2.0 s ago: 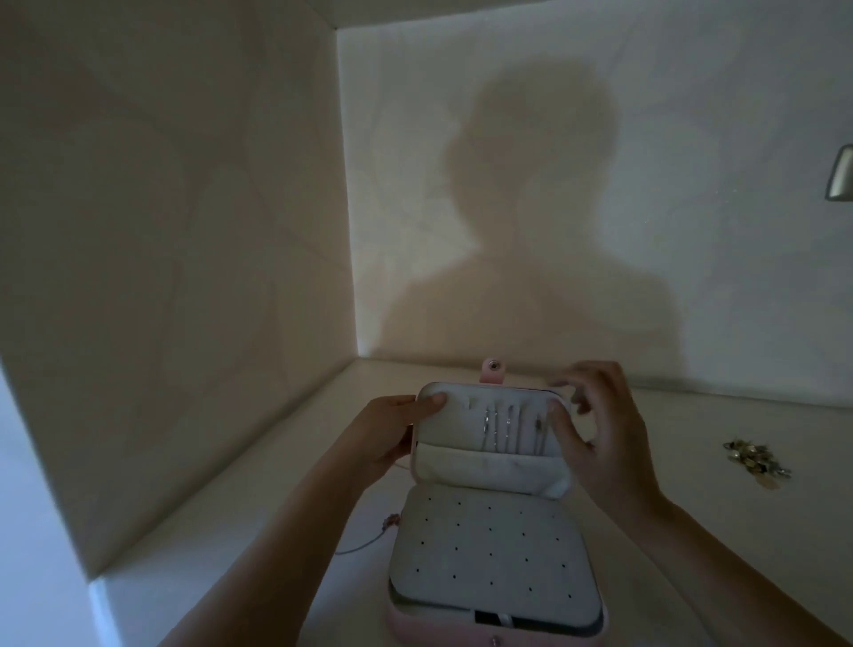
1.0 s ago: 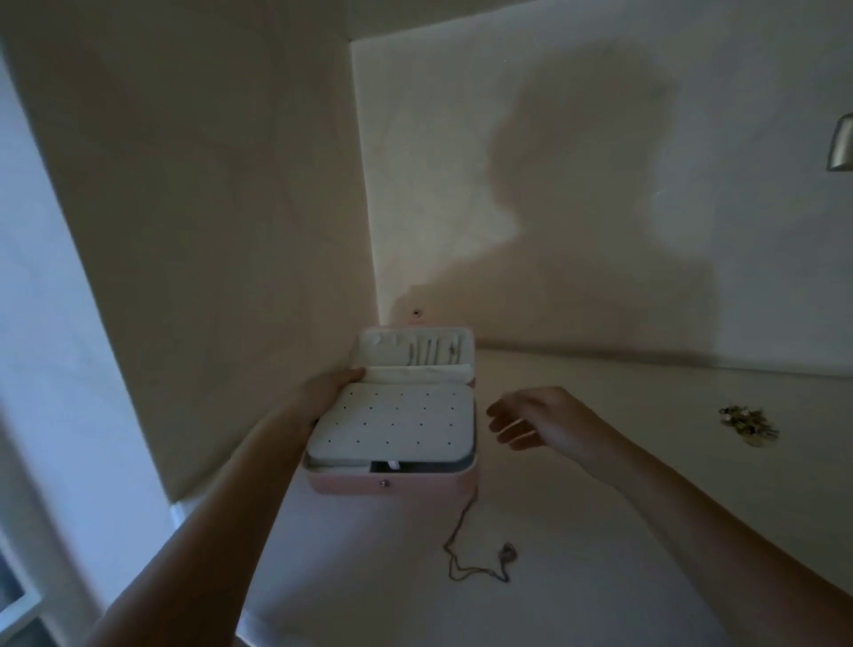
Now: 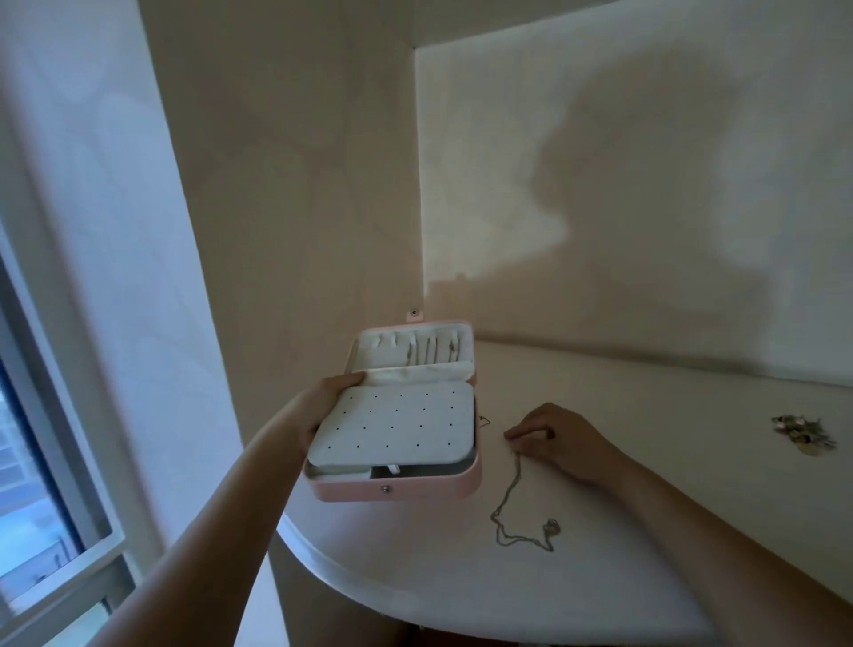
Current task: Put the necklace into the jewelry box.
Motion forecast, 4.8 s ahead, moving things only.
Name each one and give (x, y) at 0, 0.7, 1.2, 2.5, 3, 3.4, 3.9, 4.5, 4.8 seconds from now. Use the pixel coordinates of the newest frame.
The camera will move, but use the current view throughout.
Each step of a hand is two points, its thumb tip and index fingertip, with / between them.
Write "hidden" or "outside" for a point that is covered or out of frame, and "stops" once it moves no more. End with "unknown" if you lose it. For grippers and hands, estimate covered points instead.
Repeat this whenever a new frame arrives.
pink jewelry box: (400, 411) (430, 432) (492, 432) (559, 459) stops
thin necklace with pendant: (513, 510) (576, 502) (646, 477) (559, 275) (551, 274) (530, 274) (532, 302) (523, 335) (525, 336)
left hand: (364, 379)/(378, 405) (390, 396)/(406, 421) (445, 399)/(461, 421) (495, 391)/(519, 413) stops
right hand: (509, 442)/(501, 435) (574, 411)/(571, 409) (607, 368)/(608, 373) (543, 151)/(529, 149) (539, 172)/(505, 165) (536, 176)/(498, 163) (520, 204)/(513, 195) (522, 284)/(511, 271) (529, 273)/(520, 267)

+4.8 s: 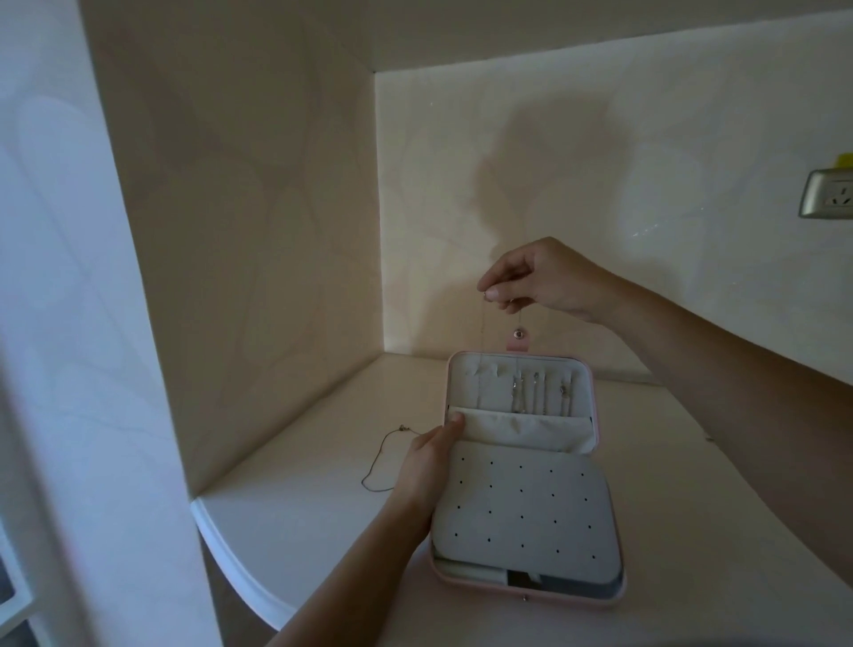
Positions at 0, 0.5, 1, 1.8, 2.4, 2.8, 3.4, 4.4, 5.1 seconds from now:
pink jewelry box: (525, 480) (525, 480) (525, 480) (525, 479) (524, 481) (417, 441) (318, 431) (384, 439) (416, 414)
thin necklace with pendant: (494, 363) (496, 370) (500, 360) (491, 385) (492, 392) (403, 370) (297, 374) (355, 391) (404, 362)
gold chain necklace with small charms: (381, 456) (381, 456) (381, 456) (381, 456) (381, 456) (400, 455) (427, 452) (562, 485) (572, 468)
left hand: (458, 414)/(484, 436) (458, 415)/(484, 436) (458, 414)/(484, 435) (458, 414)/(482, 437) (457, 418)/(478, 442) (370, 393)/(382, 412) (275, 400)/(284, 423) (340, 420)/(345, 426) (384, 384)/(395, 394)
right hand: (493, 297)/(483, 291) (499, 309)/(490, 301) (492, 315)/(486, 311) (487, 360)/(486, 359) (504, 351)/(509, 354) (560, 388)/(552, 392) (436, 486)/(419, 453) (628, 539)/(611, 483) (553, 466)/(551, 458)

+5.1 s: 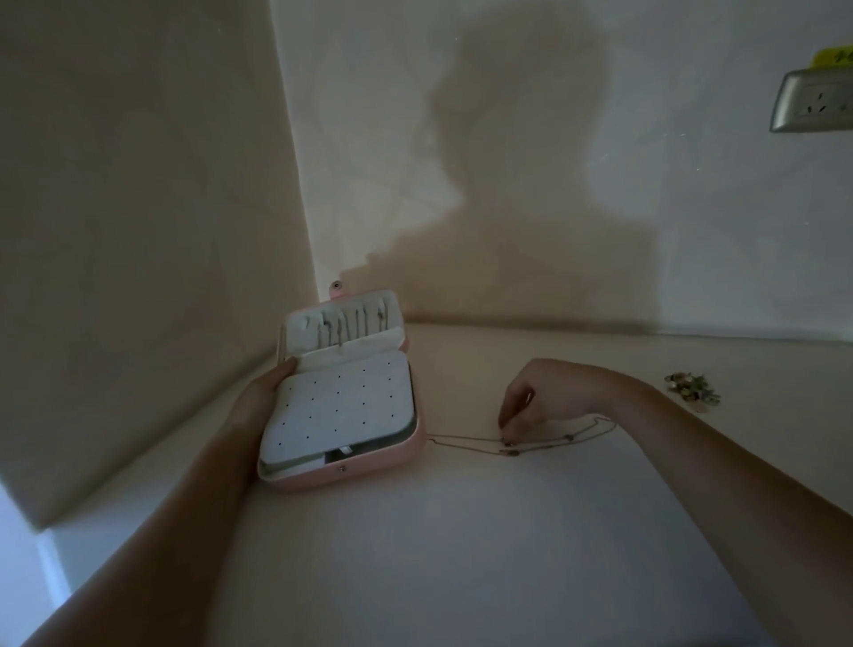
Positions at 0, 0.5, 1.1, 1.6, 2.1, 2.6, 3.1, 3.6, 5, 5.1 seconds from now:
pink jewelry box: (343, 391) (343, 391) (341, 390) (347, 395) (361, 402) (389, 415) (388, 413) (397, 417) (438, 420) (438, 420)
thin necklace with pendant: (324, 331) (326, 330) (322, 328) (329, 330) (349, 334) (381, 339) (379, 341) (383, 342) (419, 328) (419, 329)
gold chain necklace with small charms: (517, 442) (517, 429) (517, 428) (509, 409) (523, 406) (531, 420) (532, 420) (535, 437) (381, 220) (374, 223)
left hand: (299, 359)/(316, 369) (300, 356)/(318, 369) (297, 356)/(317, 364) (303, 358)/(322, 371) (320, 358)/(339, 374) (350, 362)/(368, 382) (345, 362)/(360, 383) (351, 363)/(368, 384) (385, 359)/(410, 369) (385, 358)/(408, 369)
right hand: (499, 438)/(497, 429) (485, 394)/(498, 405) (499, 380)/(499, 387) (518, 341)/(500, 336) (535, 337)/(507, 332) (546, 371)/(527, 357) (510, 394)/(503, 387) (501, 456)/(498, 455) (368, 82)/(348, 82) (358, 89)/(337, 87)

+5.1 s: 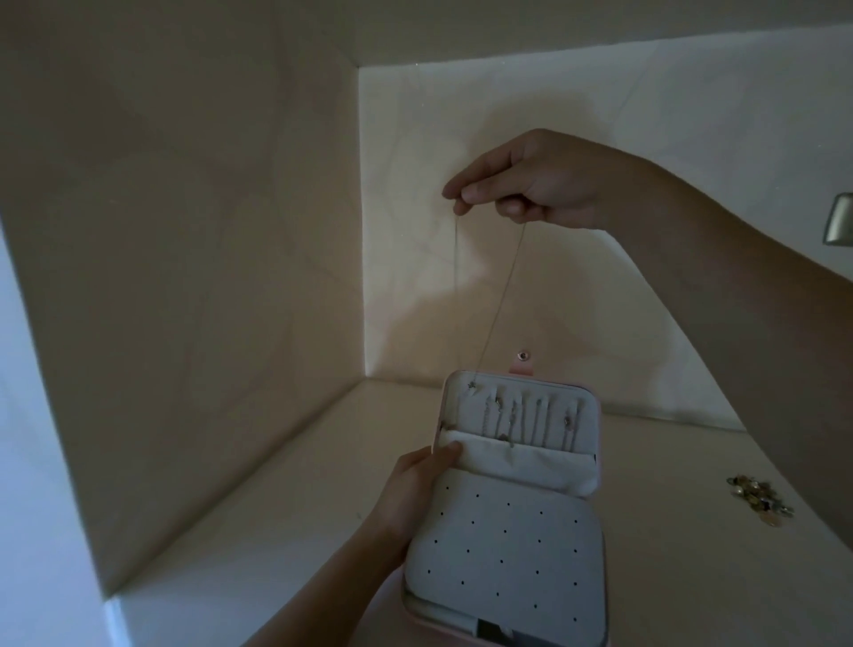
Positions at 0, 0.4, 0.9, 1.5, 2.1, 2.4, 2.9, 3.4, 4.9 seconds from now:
pink jewelry box: (510, 516) (513, 515) (514, 516) (513, 513) (515, 513) (511, 509) (507, 513) (501, 523) (503, 538)
thin necklace with pendant: (492, 416) (495, 415) (494, 414) (494, 413) (496, 412) (489, 410) (485, 416) (478, 428) (472, 447)
gold chain necklace with small charms: (475, 323) (472, 326) (468, 316) (474, 313) (472, 320) (446, 340) (481, 315) (481, 341) (457, 355)
left hand: (459, 444)/(477, 455) (459, 445)/(479, 454) (462, 448)/(482, 454) (463, 446)/(482, 452) (463, 434)/(482, 449) (448, 422)/(480, 432) (461, 432)/(478, 447) (468, 442)/(472, 459) (441, 475)/(458, 473)
right hand: (468, 202)/(450, 199) (460, 201)/(445, 194) (455, 192)/(439, 185) (463, 192)/(448, 183) (453, 193)/(436, 188) (428, 236)/(411, 231) (452, 179)/(448, 177) (458, 218)/(451, 215) (453, 230)/(432, 220)

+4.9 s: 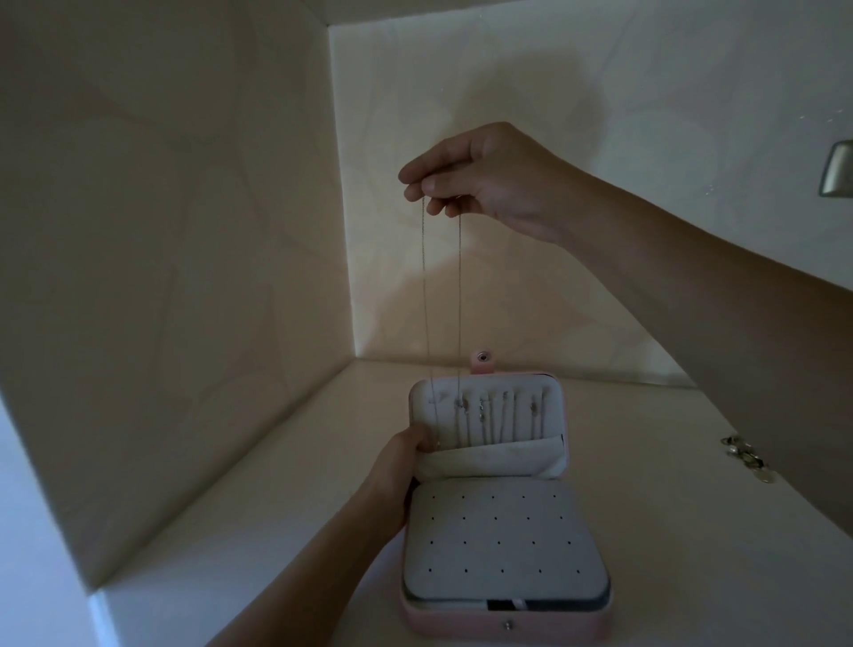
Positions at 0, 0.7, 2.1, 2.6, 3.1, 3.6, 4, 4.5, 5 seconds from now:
pink jewelry box: (498, 510) (503, 510) (512, 512) (514, 517) stops
gold chain necklace with small charms: (443, 326) (433, 342) (460, 400) (460, 381) (459, 405) (455, 416) (458, 419) (461, 418) (449, 418)
left hand: (434, 450)/(451, 448) (437, 446)/(453, 436) (443, 445)/(470, 443) (445, 451)/(445, 451) (444, 449)/(444, 453) (443, 449)/(452, 449) (445, 447)/(463, 445) (443, 449)/(447, 445) (446, 450)/(444, 455)
right hand: (433, 190)/(410, 181) (408, 231)/(391, 222) (441, 361)/(428, 357) (439, 330)/(432, 324) (439, 373)/(437, 370) (440, 394)/(428, 389) (433, 396)/(424, 396) (452, 385)/(439, 377) (441, 387)/(433, 382)

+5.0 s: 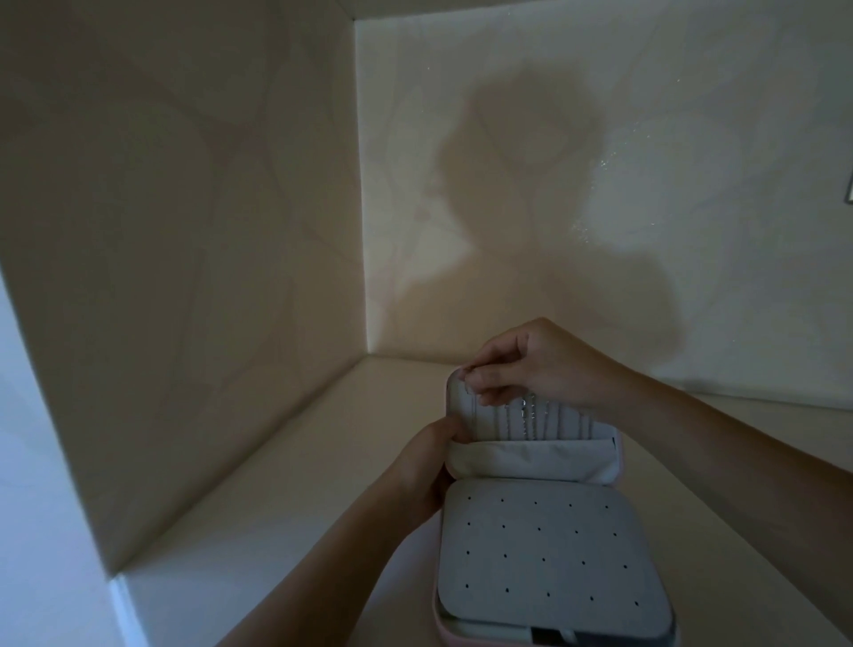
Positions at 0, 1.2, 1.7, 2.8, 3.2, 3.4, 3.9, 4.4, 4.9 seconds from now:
pink jewelry box: (544, 515) (544, 520) (545, 518) (550, 514) (551, 518) (548, 515) (526, 495) (569, 525) (570, 530)
thin necklace with pendant: (503, 422) (506, 418) (503, 419) (499, 420) (504, 419) (500, 416) (480, 399) (524, 420) (524, 433)
gold chain necklace with small charms: (476, 412) (477, 407) (476, 416) (471, 411) (475, 414) (472, 411) (452, 400) (499, 421) (498, 434)
left hand: (469, 446)/(470, 449) (479, 446)/(480, 444) (476, 444)/(491, 437) (470, 445)/(490, 446) (473, 447)/(490, 451) (469, 443)/(487, 445) (456, 427)/(481, 427) (532, 460)/(527, 439) (519, 458)/(520, 441)
right hand: (469, 381)/(460, 375) (467, 371)/(452, 370) (470, 391)/(466, 380) (472, 376)/(462, 379) (467, 384)/(467, 382) (470, 372)/(460, 372) (558, 348)/(563, 332) (570, 452)/(565, 422) (663, 594)/(633, 518)

